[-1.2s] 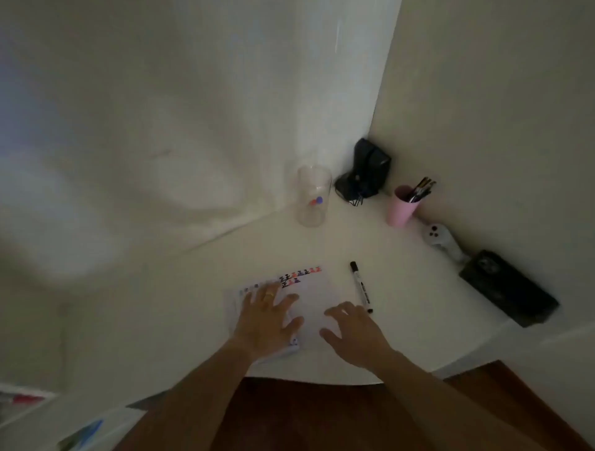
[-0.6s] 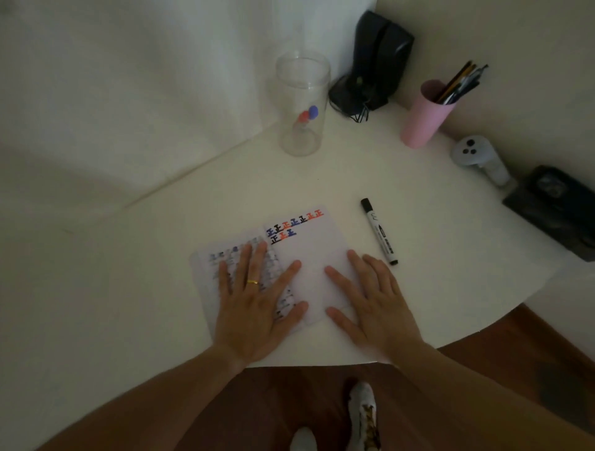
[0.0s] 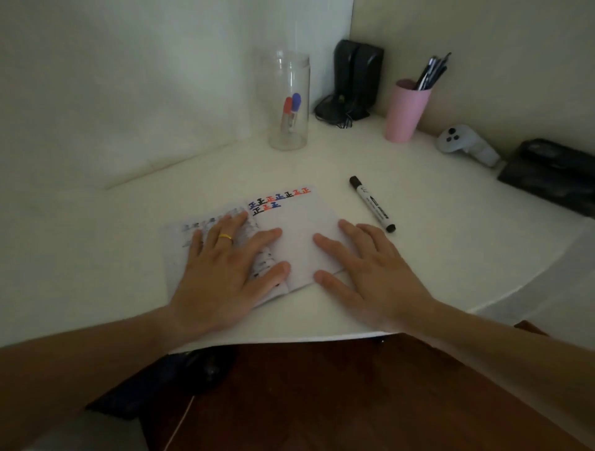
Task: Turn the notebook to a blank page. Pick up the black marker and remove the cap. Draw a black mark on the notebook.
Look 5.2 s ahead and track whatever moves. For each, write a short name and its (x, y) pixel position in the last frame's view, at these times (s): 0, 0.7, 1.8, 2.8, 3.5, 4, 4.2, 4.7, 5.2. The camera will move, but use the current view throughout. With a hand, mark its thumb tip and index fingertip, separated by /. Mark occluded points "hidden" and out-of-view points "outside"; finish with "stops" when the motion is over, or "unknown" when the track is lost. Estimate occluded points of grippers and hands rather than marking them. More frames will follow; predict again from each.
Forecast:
black whiteboard marker: (373, 204) (362, 196) (300, 160) (324, 170) (326, 174) (328, 175) (328, 174) (330, 174) (323, 170)
black marker cap: (355, 182) (354, 183) (267, 185) (254, 209) stops
left hand: (283, 265)/(276, 229) (278, 257)/(275, 243) (260, 181)/(258, 180) (252, 202)/(261, 202) stops
right hand: (322, 271)/(319, 232) (353, 214)/(363, 198) (272, 159)/(263, 171) (291, 187)/(288, 188) (294, 189)/(293, 191) (297, 190)/(295, 192) (295, 190)/(294, 191) (298, 190)/(297, 193) (299, 171)/(294, 166)

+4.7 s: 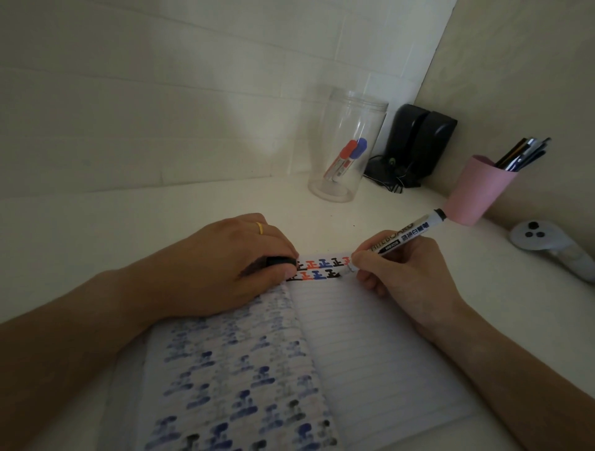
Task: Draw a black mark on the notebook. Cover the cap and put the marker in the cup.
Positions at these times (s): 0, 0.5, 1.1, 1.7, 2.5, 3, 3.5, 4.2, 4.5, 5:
black whiteboard marker: (393, 243) (387, 236) (374, 225) (359, 231) (355, 243) (341, 240) (341, 260) (377, 83) (358, 113) (338, 143)
black marker cap: (281, 261) (282, 260) (275, 232) (282, 226) (296, 235) (290, 220) (303, 222) (396, 46) (372, 78) (336, 115)
left hand: (297, 263)/(301, 265) (297, 260)/(301, 261) (275, 239)/(280, 222) (280, 234)/(289, 214) (294, 230)/(305, 231) (291, 189)/(283, 224) (307, 191)/(279, 235) (253, 189)/(232, 208) (260, 193)/(240, 208) (282, 242)/(269, 235)
right hand: (355, 257)/(353, 261) (368, 231)/(361, 222) (387, 226)/(369, 216) (380, 231)/(356, 217) (373, 242)/(347, 230) (369, 241)/(336, 234) (350, 260)/(332, 248) (387, 66)/(394, 57) (370, 93)/(373, 102) (367, 253)/(370, 241)

